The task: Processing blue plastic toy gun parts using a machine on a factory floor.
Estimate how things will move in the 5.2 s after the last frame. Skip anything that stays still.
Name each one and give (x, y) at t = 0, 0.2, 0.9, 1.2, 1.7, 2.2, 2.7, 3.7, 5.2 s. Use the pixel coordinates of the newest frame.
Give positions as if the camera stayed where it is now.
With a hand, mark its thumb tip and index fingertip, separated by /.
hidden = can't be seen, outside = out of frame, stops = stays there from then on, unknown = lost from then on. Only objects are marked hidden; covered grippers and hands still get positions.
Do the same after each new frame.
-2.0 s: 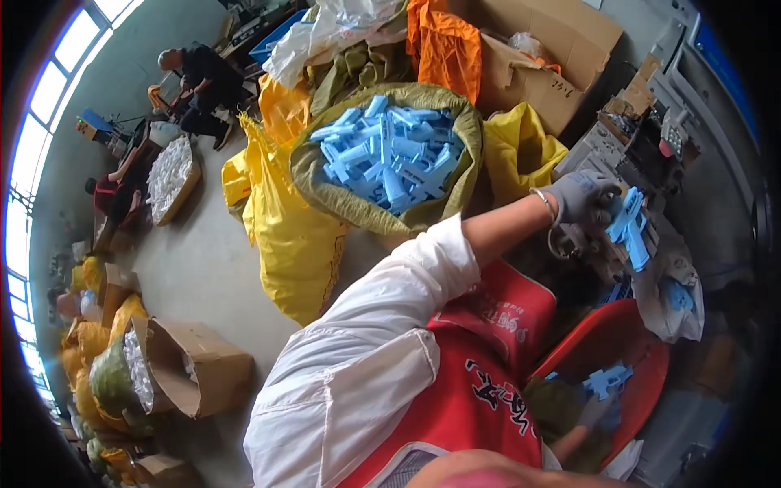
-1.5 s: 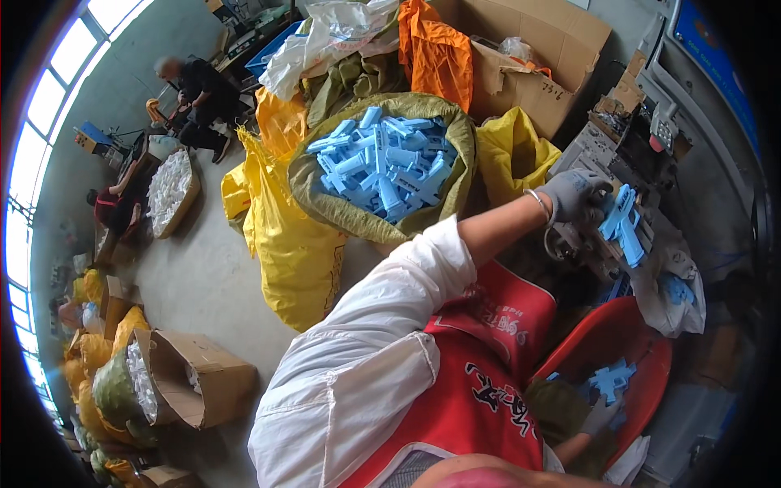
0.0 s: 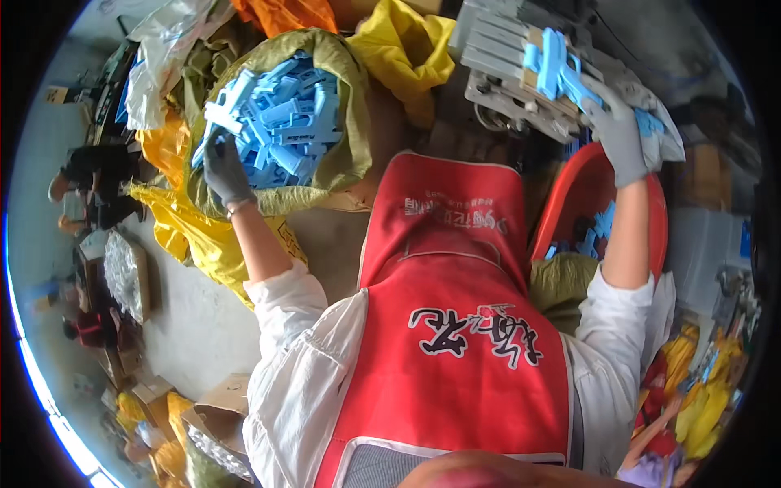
blue plastic toy gun: hidden hidden hidden hidden (582, 239) (582, 235) (619, 202) (621, 195) (557, 69)
left hand: (229, 136)/(219, 131) (227, 135)/(211, 131) (306, 126)/(307, 117) unknown
right hand: (586, 106)/(580, 85) (600, 108)/(606, 84) (574, 230)/(589, 228) (574, 219)/(582, 201) (577, 253)/(578, 243) (582, 242)/(589, 237) (615, 231)/(608, 217) (617, 229)/(612, 213) (621, 181)/(630, 165)

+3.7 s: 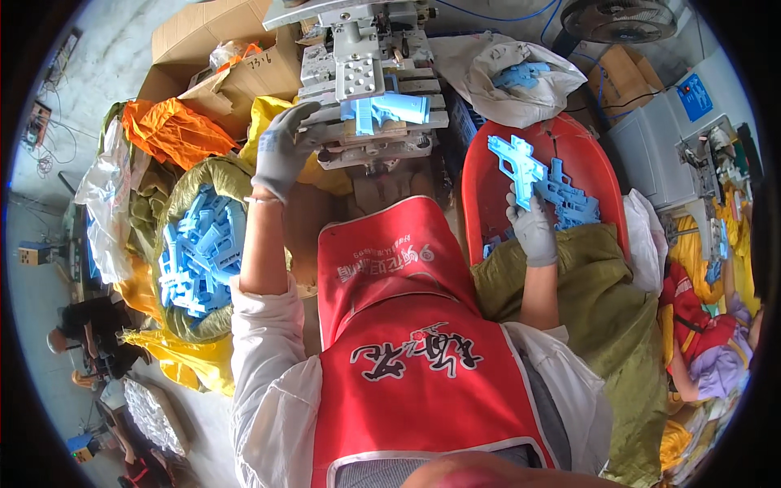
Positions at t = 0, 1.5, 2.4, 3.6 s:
blue plastic toy gun: (520, 163) (379, 100) stops
blue plastic toy gun: hidden hidden (535, 187) (483, 143)
left hand: (317, 129)/(316, 105) (181, 275)/(166, 273) (238, 239)/(234, 227) (350, 119)/(347, 91)
right hand: (536, 195)/(525, 183) (505, 153)/(506, 133) (536, 189)/(537, 172) (505, 184)/(504, 159)

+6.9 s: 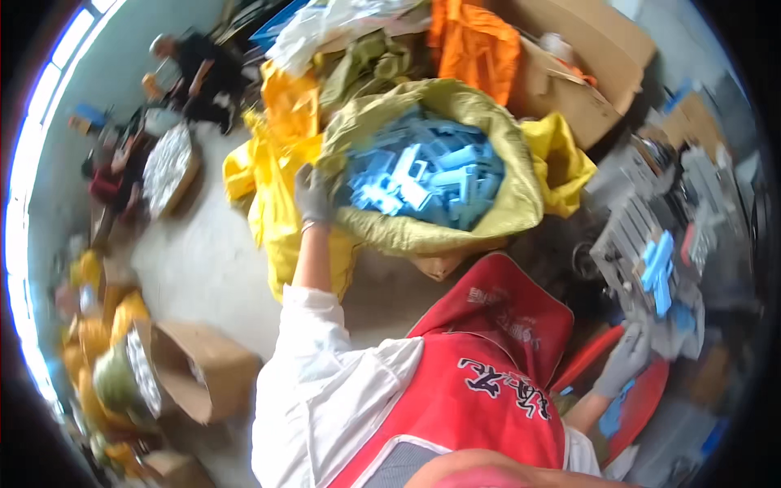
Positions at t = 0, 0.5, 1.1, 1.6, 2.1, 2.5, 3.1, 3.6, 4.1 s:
olive woven sack with rolled rim: (427, 171) (415, 169) (436, 132) (453, 151) (447, 151) (424, 151) stops
left hand: (320, 172)/(311, 166) (331, 199)/(316, 194) (326, 125)/(333, 122) (311, 152)/(317, 150) (378, 123)/(383, 105) (327, 118)/(325, 104) (340, 124)/(334, 96) (325, 99)/(327, 103) (335, 87)/(328, 78)
right hand: (633, 320)/(635, 305) (517, 190)/(547, 166) (573, 126)/(558, 124) (585, 163)/(569, 162) (545, 278)/(541, 272) (513, 215)/(515, 200) (489, 112)/(490, 109) (535, 88)/(532, 86) (515, 79)/(516, 72)

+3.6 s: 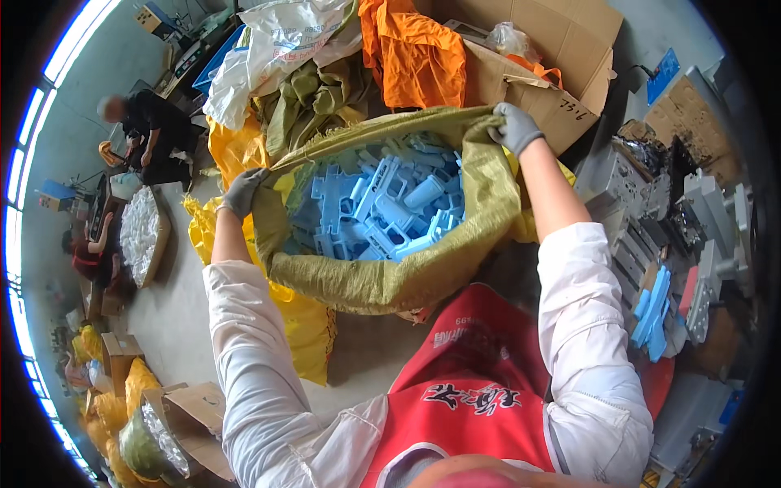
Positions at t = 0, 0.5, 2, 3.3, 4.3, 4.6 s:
olive woven sack with rolled rim: (384, 207) (382, 207) (384, 182) stops
left hand: (265, 164)/(270, 166) (275, 145)/(268, 135) (483, 366)/(485, 362) (494, 350)/(494, 352) (476, 363)/(477, 358) (529, 331)/(533, 323)
right hand: (500, 106)/(498, 105) (476, 99)/(477, 89) outside outside (595, 416)/(610, 402) (605, 436)/(609, 428)

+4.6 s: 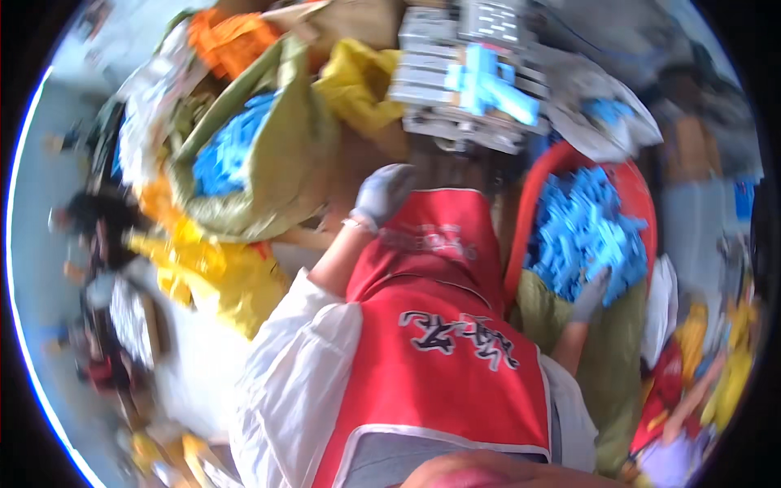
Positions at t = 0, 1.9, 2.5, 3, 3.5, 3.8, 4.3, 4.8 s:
blue plastic toy gun: (489, 85) (413, 61) (232, 139) hidden hidden hidden hidden hidden
blue plastic toy gun: (607, 254) (535, 94) (499, 89) (499, 89) (499, 89) (499, 89) (499, 89) (427, 66)
blue plastic toy gun: hidden hidden hidden hidden hidden hidden (594, 270) (560, 121)
left hand: (411, 183)/(413, 175) (379, 83)/(377, 62) (219, 152)/(212, 144) (269, 136)/(265, 122) (303, 151)/(302, 137) (312, 158)/(312, 141) (421, 90)/(424, 70) (386, 91)/(383, 67)
right hand: (600, 269)/(600, 261) (548, 135)/(560, 102) (547, 144)/(554, 113) (575, 263)/(578, 258) (568, 238)/(579, 225) (587, 269)/(599, 258) (609, 285)/(613, 274) (587, 165)/(588, 147)

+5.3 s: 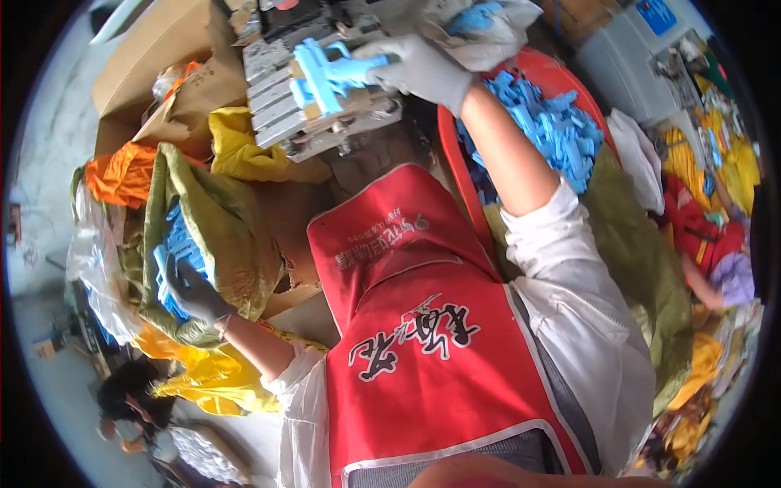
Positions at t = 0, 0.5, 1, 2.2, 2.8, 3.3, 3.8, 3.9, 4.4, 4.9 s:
blue plastic toy gun: (330, 74) (326, 76) (332, 76) (332, 76) (169, 287) hidden hidden hidden hidden hidden
blue plastic toy gun: hidden hidden hidden (507, 91) (328, 81) stops
blue plastic toy gun: hidden hidden hidden hidden hidden hidden hidden hidden (506, 140) (498, 116)
left hand: (178, 261)/(169, 255) (227, 216)/(220, 201) (256, 224)/(253, 213) (302, 106)/(294, 81) (172, 280)/(159, 282) (208, 279)/(205, 270) (230, 226)/(224, 210) (239, 227)/(232, 212) (270, 182)/(266, 167) (306, 102)/(299, 77)
right hand: (368, 75)/(353, 58) (365, 86)/(362, 60) (512, 121)/(507, 103) (536, 122)/(533, 102) (377, 81)/(366, 67) (447, 134)/(446, 120) (484, 133)/(504, 125) (483, 138)/(504, 126) (505, 162)/(517, 136) (507, 145)/(508, 122)

